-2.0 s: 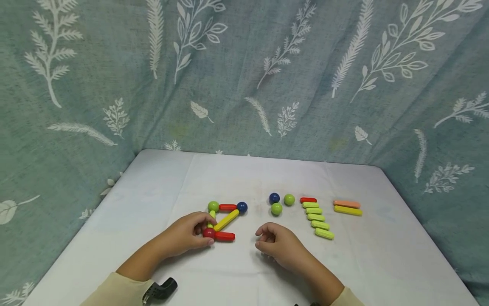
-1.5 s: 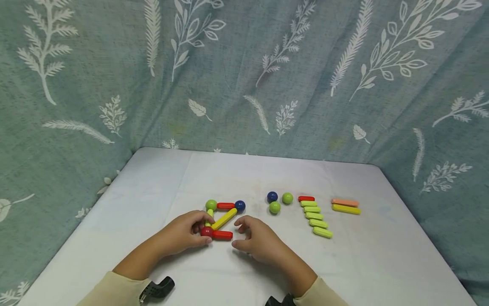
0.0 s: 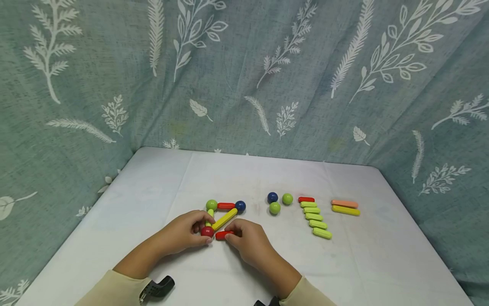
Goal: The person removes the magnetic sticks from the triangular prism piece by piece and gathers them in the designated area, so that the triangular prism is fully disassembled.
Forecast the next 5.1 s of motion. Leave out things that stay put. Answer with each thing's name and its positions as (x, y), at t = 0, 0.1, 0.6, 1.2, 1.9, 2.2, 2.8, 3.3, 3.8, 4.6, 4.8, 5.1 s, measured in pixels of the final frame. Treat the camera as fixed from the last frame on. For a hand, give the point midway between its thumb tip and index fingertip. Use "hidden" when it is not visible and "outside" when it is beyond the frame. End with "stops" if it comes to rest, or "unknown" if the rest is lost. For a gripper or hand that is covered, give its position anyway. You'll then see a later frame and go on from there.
short red magnetic stick: (225, 235) (225, 236) (228, 235) (262, 234) (295, 236) (304, 237) (323, 240) stops
right hand: (216, 234) (216, 234) (220, 233) (253, 232) (287, 237) (297, 238) (315, 241) (318, 239) (316, 237) (265, 241) (252, 239) (237, 230)

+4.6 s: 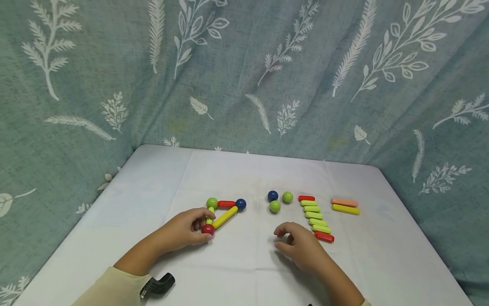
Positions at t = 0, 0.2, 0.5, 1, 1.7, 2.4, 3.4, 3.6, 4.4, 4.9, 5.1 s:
long yellow magnetic stick: (225, 218) (225, 218) (225, 218) (224, 219) (220, 223) (222, 226) (247, 216) (247, 215) (247, 218) (255, 215) (263, 215)
right hand: (265, 239) (252, 237) (238, 229) (219, 220) (205, 226) (207, 230) (236, 216) (237, 215) (237, 218) (245, 215) (252, 214)

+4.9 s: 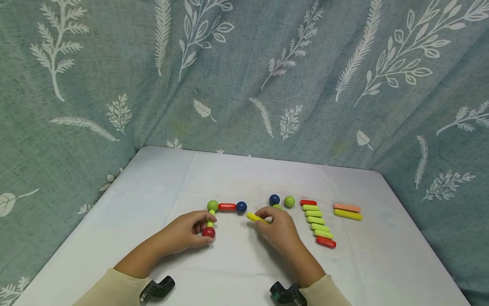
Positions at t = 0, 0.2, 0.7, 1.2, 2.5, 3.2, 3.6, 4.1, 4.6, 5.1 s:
long yellow magnetic stick: (257, 218) (265, 219) (286, 212) (311, 209) (351, 223) stops
blue magnetic ball: (241, 207) (241, 207) (241, 207) (241, 207) (241, 207) (241, 207) (245, 211) (248, 218) stops
short red magnetic stick: (227, 207) (227, 207) (227, 207) (227, 207) (227, 207) (227, 207) (231, 209) (234, 214) stops
green magnetic ball: (212, 206) (212, 206) (212, 206) (212, 206) (212, 206) (212, 206) (216, 206) (221, 208) stops
right hand: (246, 218) (254, 218) (276, 213) (301, 209) (344, 222) (337, 215) (302, 219) (257, 224) (238, 218) (234, 219)

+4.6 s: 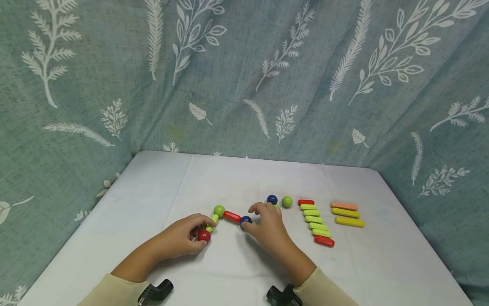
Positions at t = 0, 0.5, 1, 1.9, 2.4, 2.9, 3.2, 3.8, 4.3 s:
blue magnetic ball: (246, 221) (247, 220) (247, 223) (263, 219) (288, 207) (286, 212) (285, 213) stops
short red magnetic stick: (232, 217) (234, 217) (233, 219) (231, 219) (232, 219) (232, 219) (232, 218) (237, 227) (240, 231)
green magnetic ball: (219, 211) (220, 212) (221, 212) (220, 210) (219, 210) (219, 210) (220, 210) (227, 216) (232, 220)
right hand: (235, 219) (231, 221) (230, 224) (249, 216) (276, 205) (276, 209) (272, 208) (227, 232) (230, 232)

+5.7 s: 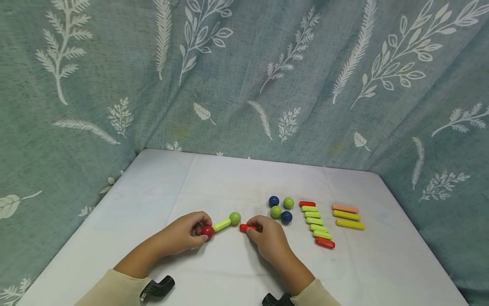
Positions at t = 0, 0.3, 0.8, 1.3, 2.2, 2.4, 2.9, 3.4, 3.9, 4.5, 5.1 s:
short red magnetic stick: (248, 228) (255, 222) (287, 220) (320, 232) (326, 245) stops
green magnetic ball: (235, 218) (235, 218) (235, 218) (238, 220) (240, 226) (240, 227) (242, 228) (242, 230) (242, 235) (243, 238) (247, 237)
short lime magnetic stick: (222, 225) (222, 225) (222, 224) (224, 226) (226, 229) (225, 230) (226, 230) (227, 231) (226, 236) (227, 239) (228, 240)
right hand: (237, 226) (243, 222) (275, 221) (305, 234) (314, 246) (311, 243) (284, 241) (253, 245) (228, 237) stops

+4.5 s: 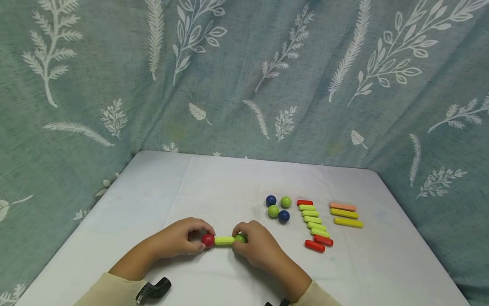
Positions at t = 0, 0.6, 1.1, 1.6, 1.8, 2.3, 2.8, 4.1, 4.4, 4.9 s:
green magnetic ball: (240, 239) (245, 238) (263, 234) (285, 231) (289, 229) stops
short lime magnetic stick: (224, 241) (225, 242) (224, 242) (225, 242) (225, 241) (225, 241) (226, 243) (223, 242) (226, 245) (244, 248)
right hand: (225, 241) (227, 239) (247, 234) (268, 230) (274, 228) (277, 227) (270, 225) (213, 244) (213, 246) (232, 251)

